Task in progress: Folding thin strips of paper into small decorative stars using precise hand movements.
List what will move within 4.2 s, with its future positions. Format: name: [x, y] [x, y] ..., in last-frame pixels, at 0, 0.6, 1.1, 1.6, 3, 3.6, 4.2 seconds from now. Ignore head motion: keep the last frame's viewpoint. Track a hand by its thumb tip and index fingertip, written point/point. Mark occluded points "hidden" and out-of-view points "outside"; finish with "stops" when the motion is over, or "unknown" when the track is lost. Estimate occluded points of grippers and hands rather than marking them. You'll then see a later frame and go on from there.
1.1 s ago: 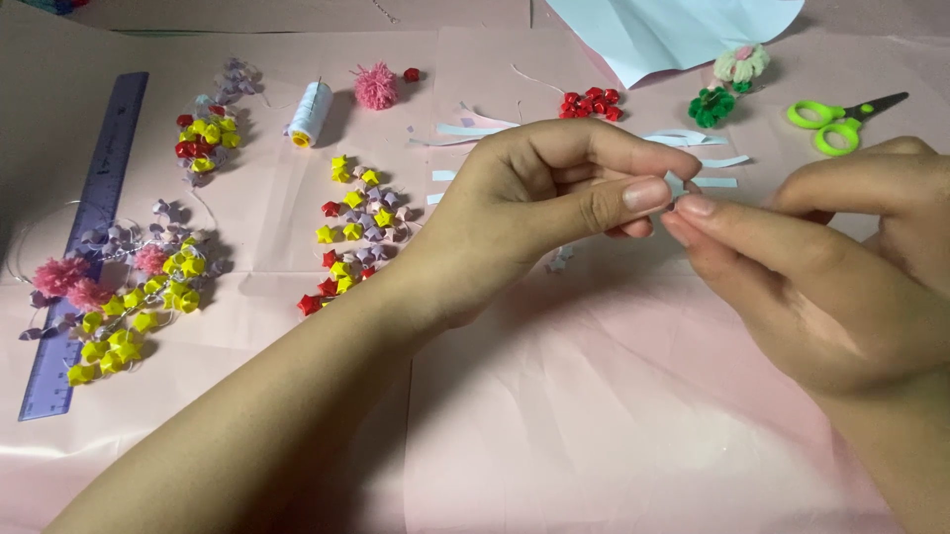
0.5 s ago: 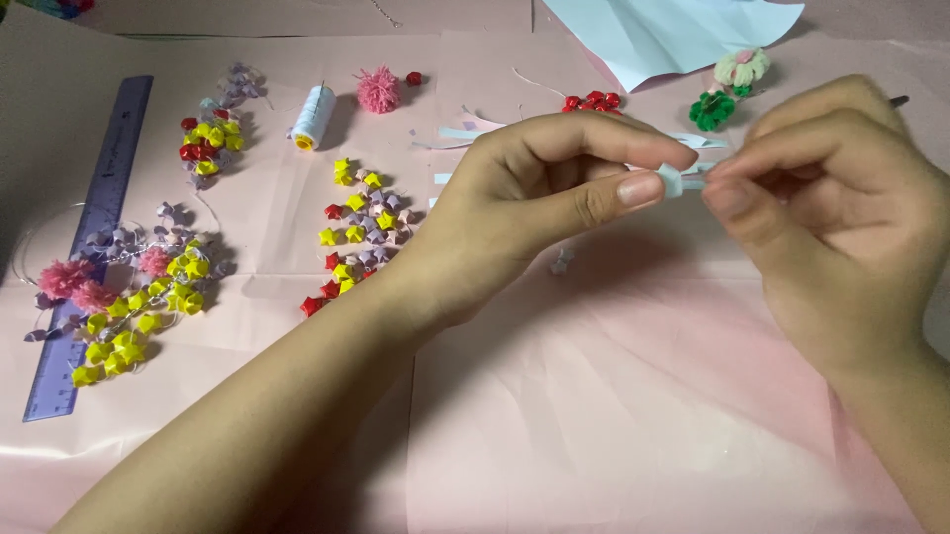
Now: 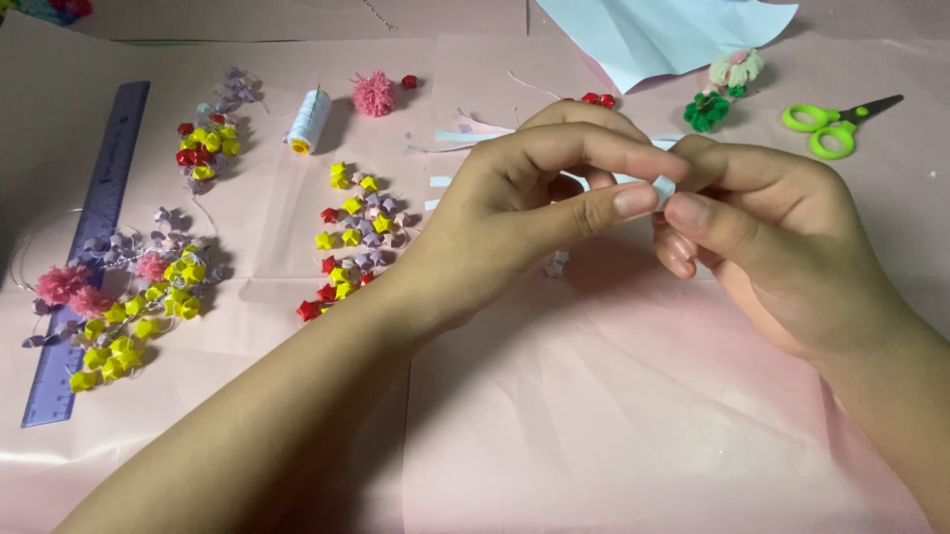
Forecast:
left hand: [645, 199]/[676, 168] [640, 187]/[656, 160] [646, 193]/[664, 156] [645, 192]/[663, 154] [648, 197]/[672, 150] [649, 202]/[681, 169] [663, 223]/[685, 182]
right hand: [675, 204]/[647, 206] [661, 206]/[687, 185] [653, 201]/[699, 177] [660, 194]/[689, 172] [675, 194]/[664, 205] [672, 196]/[635, 200] [683, 198]/[639, 207]

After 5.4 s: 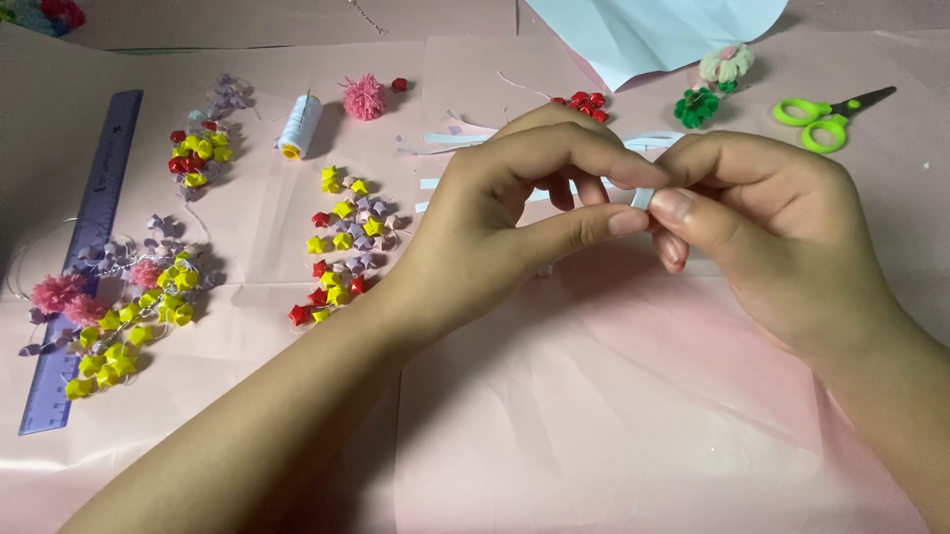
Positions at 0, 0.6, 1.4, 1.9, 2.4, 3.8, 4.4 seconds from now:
right hand: [663, 198]/[655, 215] [654, 202]/[624, 211] [656, 201]/[665, 219] [659, 197]/[668, 222] [664, 196]/[666, 220] [659, 193]/[645, 199] [655, 199]/[667, 174]

